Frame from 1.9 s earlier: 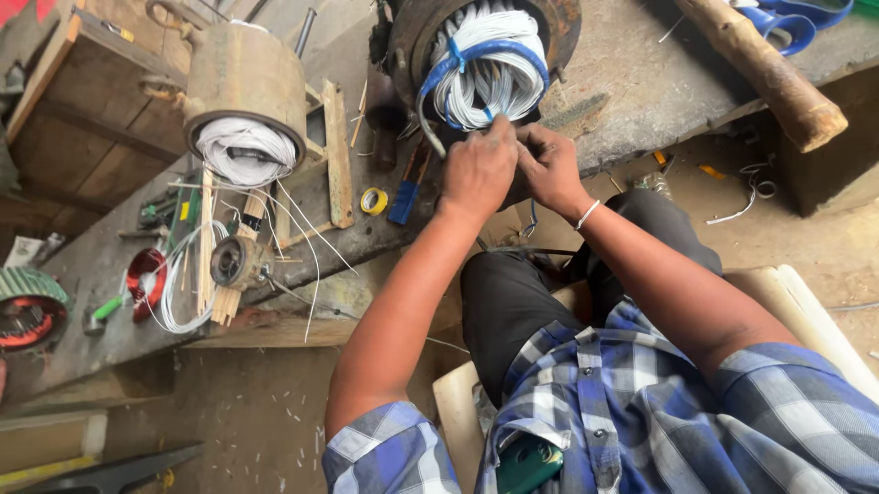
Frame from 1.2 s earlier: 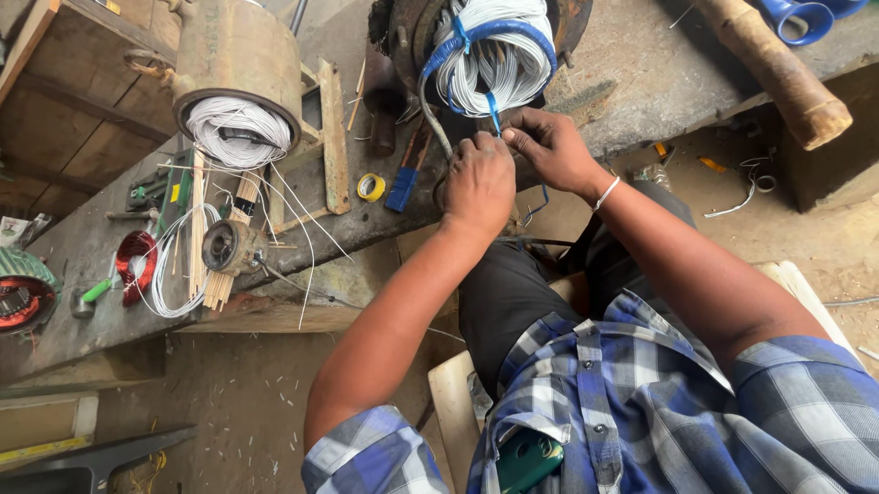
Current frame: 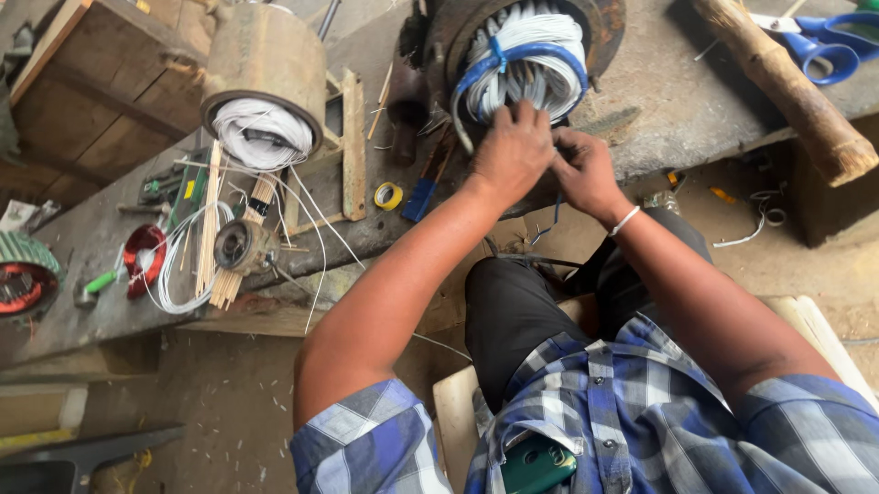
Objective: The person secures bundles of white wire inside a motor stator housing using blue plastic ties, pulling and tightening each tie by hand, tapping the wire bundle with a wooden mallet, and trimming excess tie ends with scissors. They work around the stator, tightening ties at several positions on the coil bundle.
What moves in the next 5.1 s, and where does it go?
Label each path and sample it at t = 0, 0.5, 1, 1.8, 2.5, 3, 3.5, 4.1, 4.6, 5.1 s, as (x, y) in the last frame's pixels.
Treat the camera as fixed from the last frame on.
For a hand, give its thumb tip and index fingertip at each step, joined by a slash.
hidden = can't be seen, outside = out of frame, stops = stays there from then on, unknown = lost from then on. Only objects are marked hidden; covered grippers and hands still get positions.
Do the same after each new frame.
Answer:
blue-handled scissors: (803, 38) (803, 38) (803, 38) (803, 38) (803, 38) (803, 38) (803, 38) (803, 38) (803, 38) (820, 32)
long blue plastic tie strip: (556, 206) (520, 148) (520, 124) (518, 128) (509, 157) (510, 152) (496, 137) (498, 128) (502, 134) (503, 141)
left hand: (532, 146)/(522, 137) (517, 180)/(517, 173) (520, 142)/(530, 143) (508, 146)/(515, 145) (506, 176)/(520, 148) (502, 166)/(507, 158) (490, 152)/(479, 155) (511, 144)/(508, 147) (497, 156)/(491, 146) (485, 109)/(493, 116)
right hand: (542, 152)/(540, 143) (531, 160)/(531, 148) (537, 164)/(531, 141) (508, 173)/(514, 152) (524, 172)/(521, 164) (515, 170)/(529, 167) (505, 149)/(518, 146) (492, 138)/(507, 162) (689, 40)/(671, 25) (734, 65)/(764, 38)

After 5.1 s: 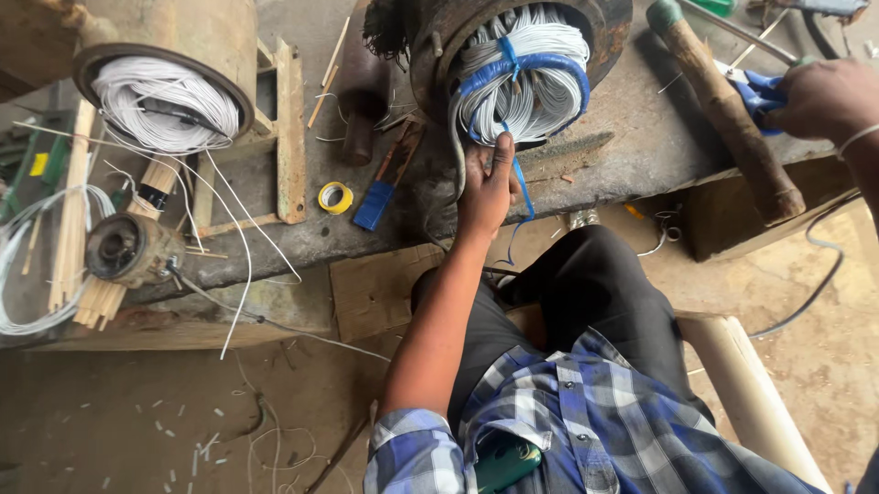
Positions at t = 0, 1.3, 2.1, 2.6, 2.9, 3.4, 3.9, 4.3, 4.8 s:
blue-handled scissors: (753, 88) (663, 157) (780, 141) (765, 105) (790, 72) stops
long blue plastic tie strip: (521, 181) (470, 190) (499, 216) (545, 258) (575, 236) (592, 231) (631, 200) (627, 232) (618, 232)
grey cable with blue taped end: (459, 165) (459, 165) (459, 165) (459, 165) (459, 165) (459, 165) (459, 165) (459, 165) (411, 55)
left hand: (504, 142)/(506, 149) (465, 158)/(476, 159) (501, 220)/(502, 220) (544, 260)/(541, 257) (571, 236)/(570, 230) (685, 58)/(610, 62) outside/(650, 50) (699, 79)/(644, 81) (454, 38)/(443, 17)
right hand: (749, 121)/(775, 97) (646, 178)/(636, 160) (715, 162)/(707, 154) (743, 129)/(762, 108) (596, 265)/(580, 214) (602, 240)/(606, 242) (646, 208)/(639, 202) (644, 237)/(634, 226) (637, 234)/(630, 225)

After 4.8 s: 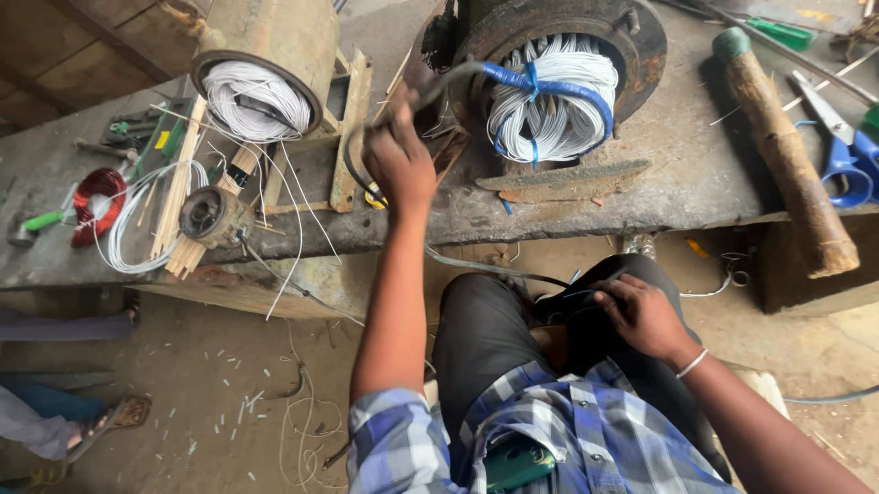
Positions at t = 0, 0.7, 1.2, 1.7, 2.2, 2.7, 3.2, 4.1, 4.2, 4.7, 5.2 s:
long blue plastic tie strip: (582, 292) (578, 283) (584, 279) (621, 254) (670, 105) (610, 117) (567, 190) (622, 145) (619, 121) (599, 114) (586, 121)
grey cable with blue taped end: (398, 110) (430, 134) (448, 159) stops
left hand: (403, 110)/(407, 88) (433, 137)/(446, 133) (625, 161)/(608, 94) (674, 163)/(666, 138) (572, 130)/(572, 134) (563, 134)/(560, 132) (550, 188)/(555, 197) (566, 114)/(564, 107) (571, 114)/(566, 106) (558, 115)/(556, 108) (570, 147)/(571, 148)
right hand: (599, 298)/(596, 288) (596, 287)/(594, 278) (605, 283)/(602, 275) (630, 268)/(626, 255) (682, 112)/(683, 110) (613, 109)/(616, 106) (574, 188)/(592, 163) (696, 95)/(699, 87) (673, 84)/(669, 82) (631, 81)/(631, 76) (672, 72)/(661, 68)

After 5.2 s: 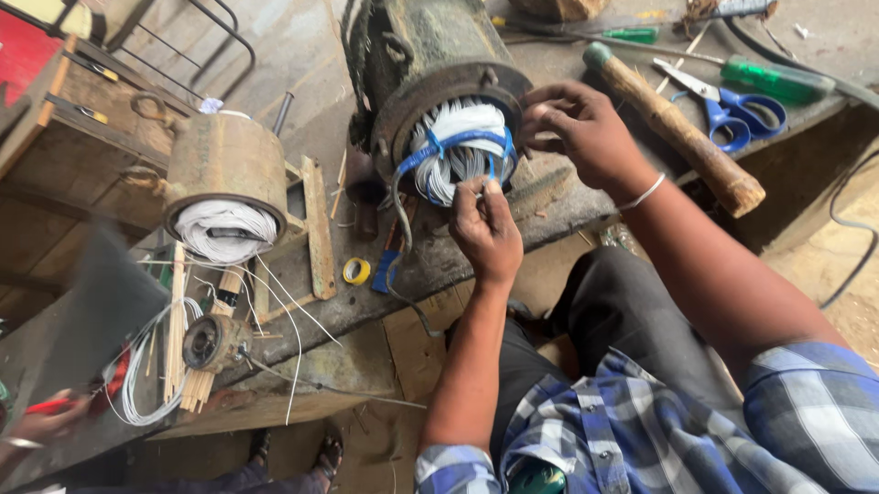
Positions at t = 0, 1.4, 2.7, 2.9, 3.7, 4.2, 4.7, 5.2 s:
wooden mallet stick with green tip: (674, 128) (674, 128) (691, 179) (623, 225) (648, 236) (613, 339) (607, 248) (610, 244)
long blue plastic tie strip: (497, 162) (524, 144) (534, 204) (539, 205) (543, 195) (536, 192) (525, 187) (570, 257)
left hand: (491, 185)/(493, 186) (476, 181)/(471, 184) (526, 190)/(537, 189) (528, 191)/(541, 190) (546, 192)/(552, 189) (543, 198)/(549, 205) (538, 202)/(542, 204) (528, 205)/(534, 209)
right hand: (544, 107)/(538, 105) (536, 143)/(539, 159) (686, 227)/(677, 212) (656, 274)/(641, 246) (743, 268)/(662, 241) (668, 357)/(639, 313) (597, 324)/(613, 314) (593, 308)/(594, 283)

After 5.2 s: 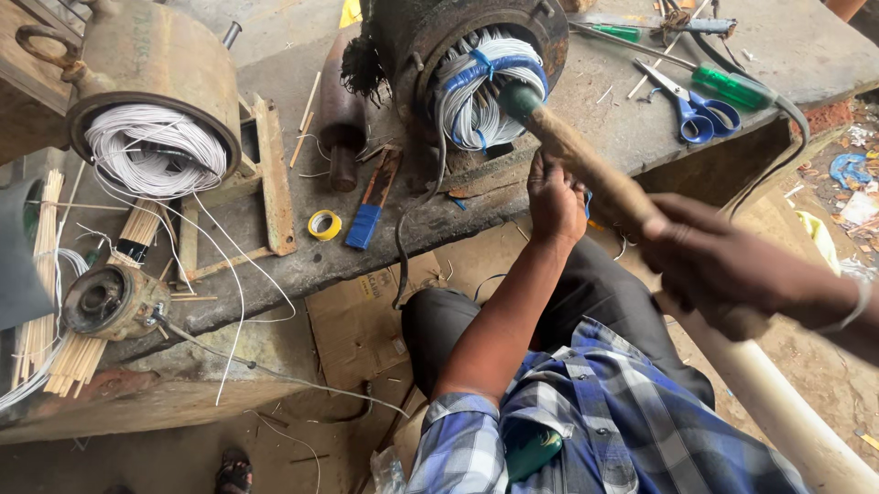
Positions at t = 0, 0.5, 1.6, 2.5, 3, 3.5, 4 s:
wooden mallet stick with green tip: (621, 195) (601, 215) (663, 48) (701, 64) (699, 62) (684, 140) (777, 53)
long blue plastic tie strip: (586, 203) hidden (567, 118) (612, 168) (572, 132) stops
left hand: (550, 150)/(557, 154) (551, 154)/(562, 148) (573, 129)/(579, 135) (581, 139)/(587, 138) (578, 145)/(585, 144) (571, 143)/(578, 144) (568, 140)/(577, 134)
right hand: (656, 222)/(637, 211) (630, 234)/(597, 218) (690, 36)/(684, 5) (756, 62)/(746, 32) (745, 90)/(734, 46) (748, 97)/(731, 62) (773, 137)/(787, 109)

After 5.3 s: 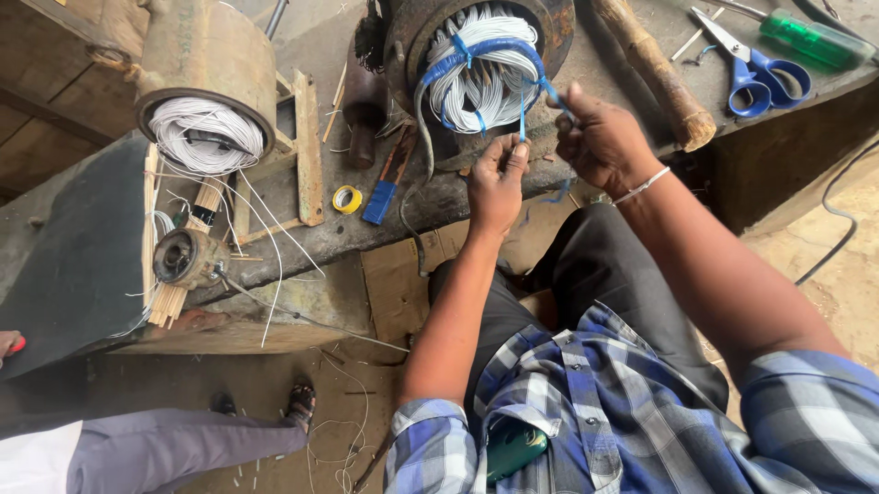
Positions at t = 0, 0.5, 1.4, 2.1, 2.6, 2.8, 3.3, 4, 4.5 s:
long blue plastic tie strip: (547, 93) (550, 92) (588, 75) (571, 107) (563, 97) (542, 112) (563, 80) (544, 82) (559, 63)
left hand: (524, 145)/(527, 141) (533, 151)/(534, 142) (566, 93)/(553, 90) (554, 101)/(545, 92) (548, 113)/(534, 106) (525, 145)/(521, 145) (573, 82)/(560, 92) (532, 108)/(548, 67) (542, 87)/(554, 63)
right hand: (574, 87)/(556, 105) (566, 94)/(551, 89) (561, 103)/(551, 120) (550, 107)/(546, 122) (552, 109)/(539, 112) (540, 115)/(532, 127) (538, 139)/(536, 129) (548, 116)/(562, 94) (562, 81)/(572, 77)

